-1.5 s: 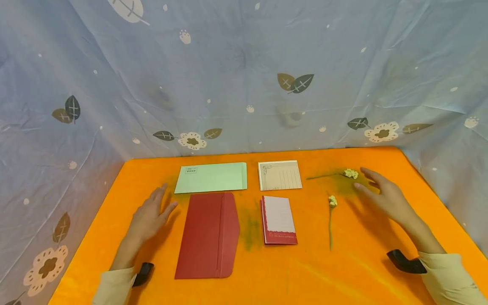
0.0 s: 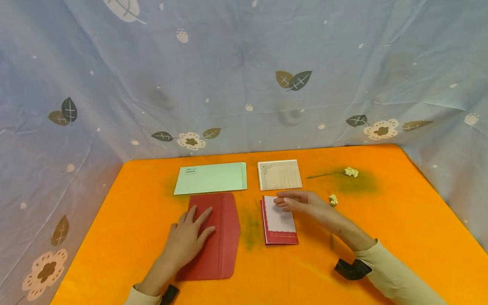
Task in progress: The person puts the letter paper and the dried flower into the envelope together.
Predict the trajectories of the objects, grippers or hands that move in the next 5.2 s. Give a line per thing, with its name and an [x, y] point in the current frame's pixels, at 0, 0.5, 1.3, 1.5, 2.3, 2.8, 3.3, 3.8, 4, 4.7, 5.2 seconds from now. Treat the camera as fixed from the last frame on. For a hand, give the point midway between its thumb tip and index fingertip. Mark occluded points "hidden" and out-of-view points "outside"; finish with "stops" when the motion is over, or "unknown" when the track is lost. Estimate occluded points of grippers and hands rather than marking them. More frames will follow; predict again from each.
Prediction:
left hand: [213, 220] [216, 221] [224, 220] [226, 221] [224, 222] [229, 227] stops
right hand: [282, 199] [255, 211] [225, 223] [225, 223] [227, 224] [226, 223] [253, 209] [279, 202] [286, 201] [286, 210] [287, 206]

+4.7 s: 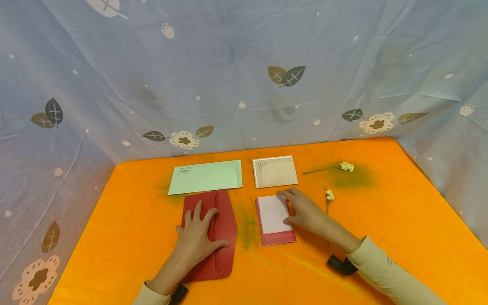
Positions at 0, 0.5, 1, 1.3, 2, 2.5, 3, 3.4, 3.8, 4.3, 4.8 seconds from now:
pink letter paper with red border: [275, 220] [272, 219] [255, 209] [243, 206] [232, 215] [230, 216] [229, 216] [227, 217] [229, 218] [224, 219] [223, 219]
right hand: [282, 208] [283, 204] [267, 203] [255, 203] [244, 215] [243, 216] [244, 219] [244, 220] [245, 220] [236, 216] [232, 201]

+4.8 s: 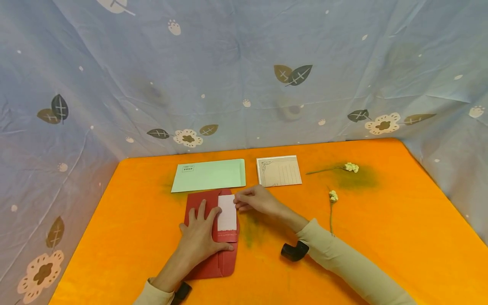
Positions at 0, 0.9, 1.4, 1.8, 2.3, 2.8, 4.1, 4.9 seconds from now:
right hand: [236, 200] [236, 197] [234, 198] [231, 201] [228, 207] [221, 206] [300, 191] [335, 217]

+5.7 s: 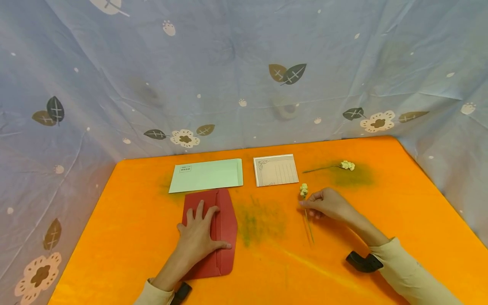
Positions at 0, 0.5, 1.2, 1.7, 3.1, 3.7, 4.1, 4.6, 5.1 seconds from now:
dried yellow flower: [306, 208] [254, 200] [224, 205] [219, 214] [214, 204] hidden hidden hidden hidden
right hand: [305, 209] [255, 197] [224, 207] [220, 220] [222, 203] [221, 202] [220, 207] [219, 211] [215, 213]

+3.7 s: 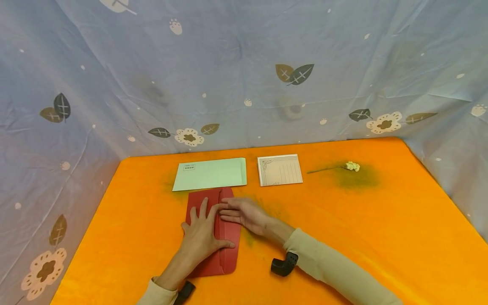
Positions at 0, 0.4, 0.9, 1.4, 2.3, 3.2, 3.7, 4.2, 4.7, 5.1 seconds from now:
left hand: [228, 224] [229, 224] [228, 225] [228, 225] [226, 206] [240, 172] [242, 175] stops
right hand: [225, 201] [224, 207] [223, 210] [219, 212] [255, 183] [246, 166] [244, 171] [247, 169] [289, 159] [292, 162]

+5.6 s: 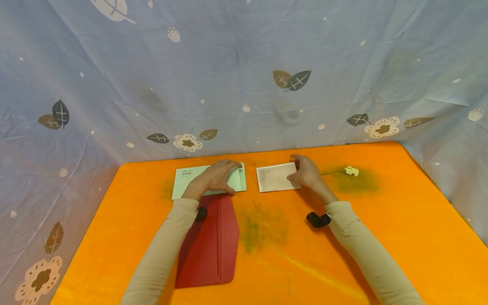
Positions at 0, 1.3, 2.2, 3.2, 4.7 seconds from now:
beige lined letter paper: [278, 177] [262, 174] [254, 175] [248, 176] hidden
right hand: [291, 166] [280, 167] [271, 168] [272, 168] [259, 168]

